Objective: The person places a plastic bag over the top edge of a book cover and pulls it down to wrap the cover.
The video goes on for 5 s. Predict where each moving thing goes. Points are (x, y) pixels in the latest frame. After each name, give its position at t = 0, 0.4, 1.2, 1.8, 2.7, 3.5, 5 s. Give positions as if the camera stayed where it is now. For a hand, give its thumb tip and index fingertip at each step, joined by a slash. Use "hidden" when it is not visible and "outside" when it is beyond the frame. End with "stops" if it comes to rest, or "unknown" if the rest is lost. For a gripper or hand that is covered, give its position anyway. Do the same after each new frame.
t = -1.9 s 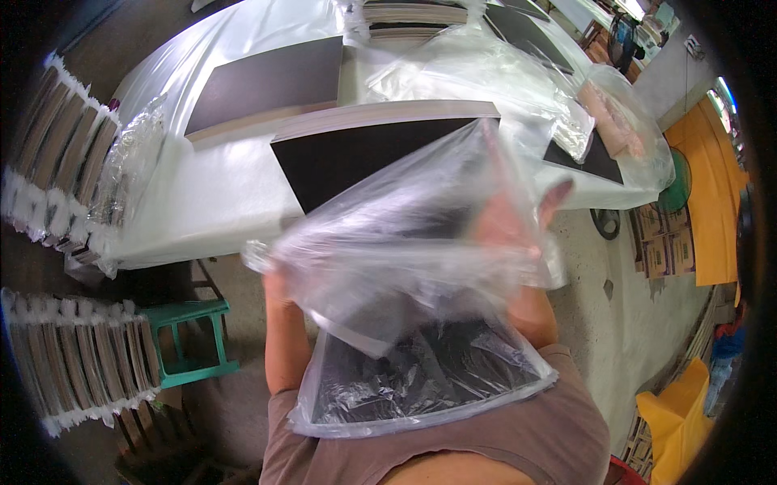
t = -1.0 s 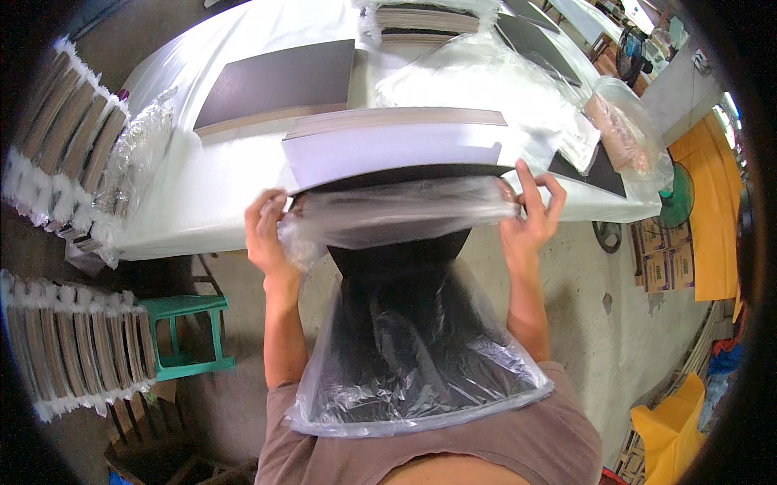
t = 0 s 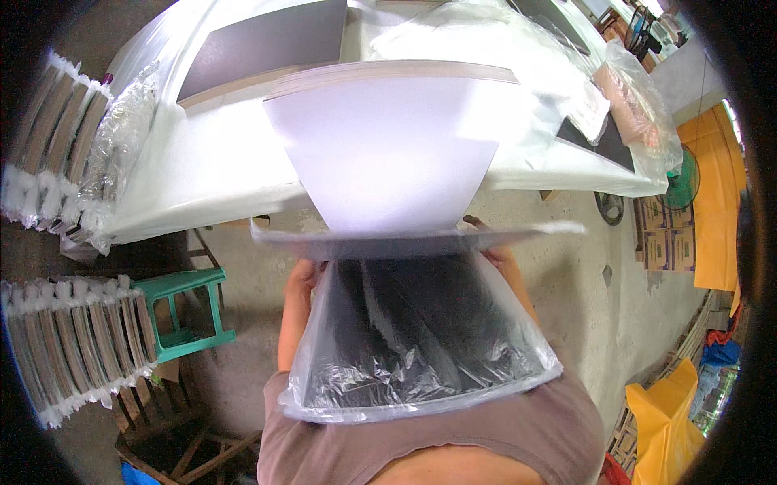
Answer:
black and white book cover board: (407, 246) (417, 317) (417, 323) (412, 331) stops
clear plastic bag: (413, 242) (417, 325) (417, 332) (413, 339) stops
clear plastic bag: hidden hidden hidden hidden (392, 170) (390, 192) (353, 238)
left hand: (325, 248)/(325, 246) (326, 246)/(321, 249) (331, 236)/(332, 238) (183, 257)/(255, 178) (376, 177)/(375, 173) (366, 192)/(371, 186) (192, 240)/(259, 168)
right hand: (470, 229)/(467, 219) (464, 226)/(465, 223) (457, 235)/(459, 231) (488, 246)/(486, 226) (456, 122)/(470, 91) (414, 159)/(421, 111) (487, 233)/(463, 194)

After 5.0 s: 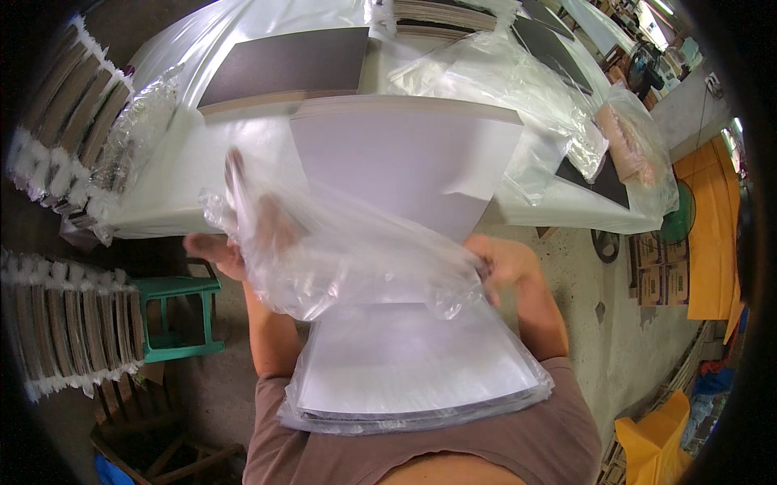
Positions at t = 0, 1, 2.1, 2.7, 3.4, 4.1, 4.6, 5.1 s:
black and white book cover board: (407, 182) (407, 182) (392, 217) (399, 260) (414, 339) stops
clear plastic bag: (358, 257) (390, 243) (410, 195) (399, 258) (416, 352) stops
clear plastic bag: hidden (264, 242) (299, 241) (288, 253) (275, 266) (394, 224) (404, 223) (396, 233)
left hand: (212, 240)/(282, 182) (287, 246)/(305, 204) (295, 189)/(300, 187) (319, 270)/(324, 268) (208, 268)/(285, 205) (387, 205)/(381, 202) (409, 200)/(396, 177) (386, 196)/(385, 187)
right hand: (483, 260)/(462, 224) (469, 237)/(458, 225) (531, 193)/(537, 172) (477, 268)/(469, 256) (497, 266)/(492, 250) (422, 188)/(428, 187) (420, 186)/(423, 179) (446, 181)/(436, 208)

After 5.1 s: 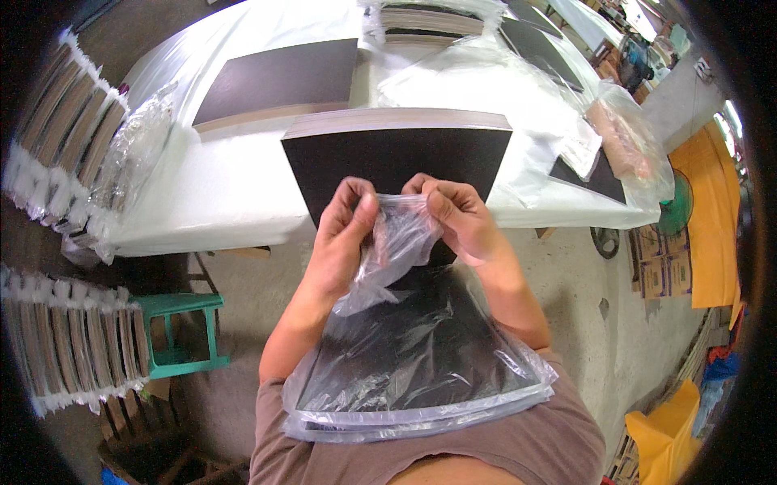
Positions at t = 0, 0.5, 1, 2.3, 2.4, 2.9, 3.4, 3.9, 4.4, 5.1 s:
black and white book cover board: (398, 167) (398, 167) (398, 167) (396, 211) (399, 223) (397, 230) (396, 241) (391, 235) (396, 254) (398, 224)
clear plastic bag: (391, 245) (428, 255) (306, 277) (400, 174) (400, 184) (401, 202) (403, 225) (393, 216) (397, 242) (400, 189)
left hand: (379, 209)/(378, 199) (311, 312)/(330, 290) (333, 285)/(339, 267) (278, 193)/(281, 154) (271, 198)/(275, 173) (287, 217)/(277, 188) (294, 251)/(300, 236) (274, 230)/(280, 195) (293, 247)/(296, 227) (289, 229)/(296, 219)
right hand: (437, 191)/(430, 218) (543, 182)/(513, 179) (463, 329)/(412, 293) (503, 160)/(510, 133) (505, 165)/(513, 144) (508, 187)/(517, 161) (523, 202)/(528, 190) (503, 228)/(500, 210) (486, 251)/(483, 237) (483, 247)/(483, 215)

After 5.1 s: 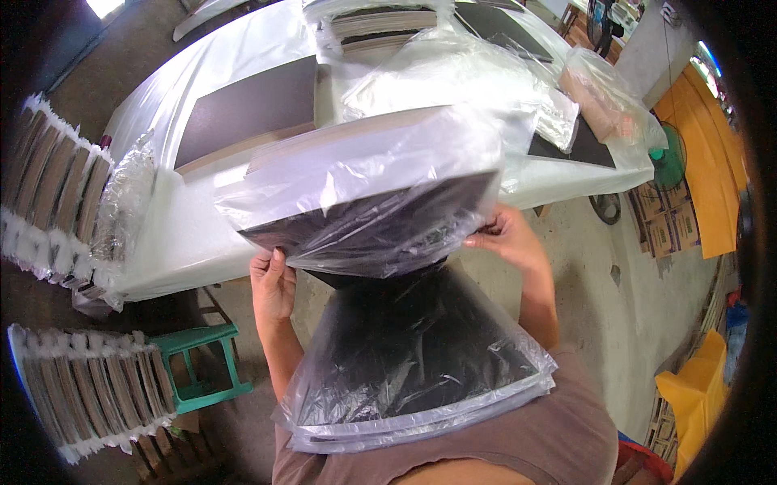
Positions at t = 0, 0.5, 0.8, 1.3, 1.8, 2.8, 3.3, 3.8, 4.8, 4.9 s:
black and white book cover board: (379, 233) (381, 233) (382, 266) (377, 245) (382, 242) (409, 353) stops
clear plastic bag: (370, 200) (381, 231) (382, 253) (377, 227) (382, 233) (409, 361) (415, 364) stops
bunch of clear plastic bags: (443, 79) (443, 79) (443, 79) (443, 79) (443, 79) (443, 79) (467, 109) (503, 111) (459, 203) (446, 214)
left hand: (276, 253)/(282, 243) (289, 272)/(298, 254) (276, 257)/(266, 228) (278, 262)/(267, 252) (319, 288)/(324, 289) (329, 280)/(326, 279) (297, 299)/(296, 298) (273, 272)/(268, 269) (429, 216)/(412, 150) (451, 274)/(412, 146)
right hand: (468, 242)/(464, 210) (473, 270)/(470, 252) (508, 190)/(486, 138) (470, 242)/(486, 205) (465, 269)/(460, 266) (449, 265)/(451, 258) (506, 170)/(502, 154) (538, 139)/(541, 101) (467, 200)/(477, 168) (469, 203)/(473, 174)

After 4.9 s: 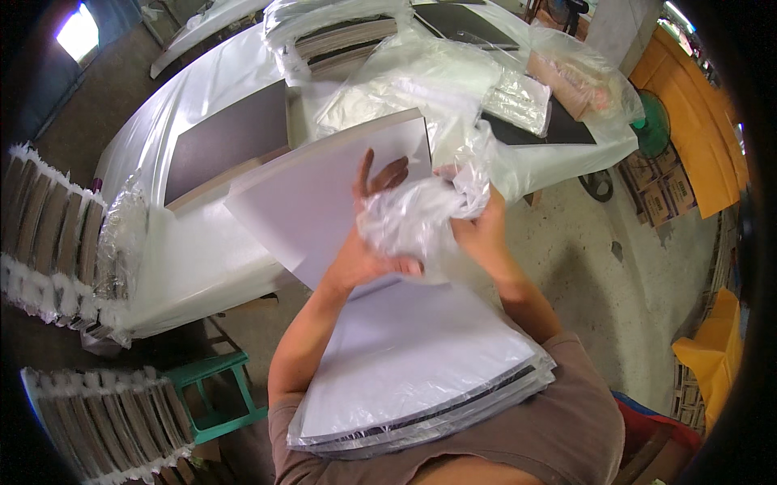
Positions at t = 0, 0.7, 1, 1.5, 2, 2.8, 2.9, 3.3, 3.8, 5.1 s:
bunch of clear plastic bags: (422, 216) (220, 281) (300, 297) (257, 328) (271, 295) (371, 244) (355, 240) (353, 255) (345, 262) (180, 328)
left hand: (429, 274)/(378, 155) (165, 273)/(155, 272) (334, 266)/(327, 245) (169, 313)/(160, 298) (241, 302)/(241, 266) (373, 242)/(356, 207) (347, 228)/(344, 208) (327, 242)/(333, 222) (350, 241)/(356, 222) (261, 292)/(268, 279)
right hand: (444, 202)/(443, 173) (434, 212)/(429, 192) (437, 257)/(428, 235) (461, 168)/(480, 146) (454, 217)/(454, 185) (399, 217)/(415, 171) (397, 218)/(414, 169) (377, 223)/(385, 159) (373, 209)/(377, 216) (423, 342)/(401, 322)

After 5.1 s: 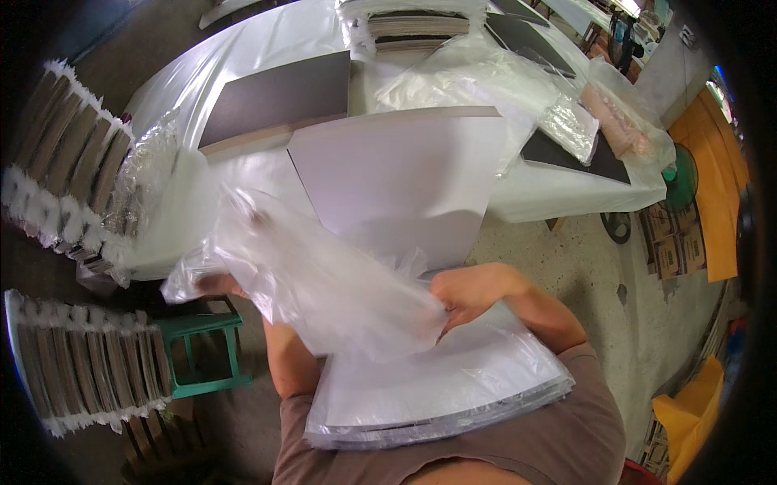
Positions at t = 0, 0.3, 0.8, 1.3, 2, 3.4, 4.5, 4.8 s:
black and white book cover board: (398, 188) (398, 188) (398, 188) (406, 228) (419, 271) (433, 346) stops
bunch of clear plastic bags: (194, 276) (301, 293) (298, 257) (280, 247) (314, 318) (344, 251) (378, 246) (382, 244)
clear plastic bag: (334, 285) (439, 242) (403, 202) (404, 185) (418, 264) (435, 355) stops
left hand: (295, 254)/(304, 241) (311, 265)/(317, 252) (292, 219)/(286, 199) (289, 196)/(286, 190) (328, 293)/(331, 289) (357, 221)/(349, 212) (388, 197)/(387, 199) (392, 200)/(387, 202)
right hand: (450, 334)/(430, 311) (535, 212)/(484, 187) (503, 188)/(501, 151) (526, 164)/(522, 147) (512, 261)/(500, 241) (361, 240)/(361, 175) (423, 196)/(429, 164) (417, 207)/(424, 160)

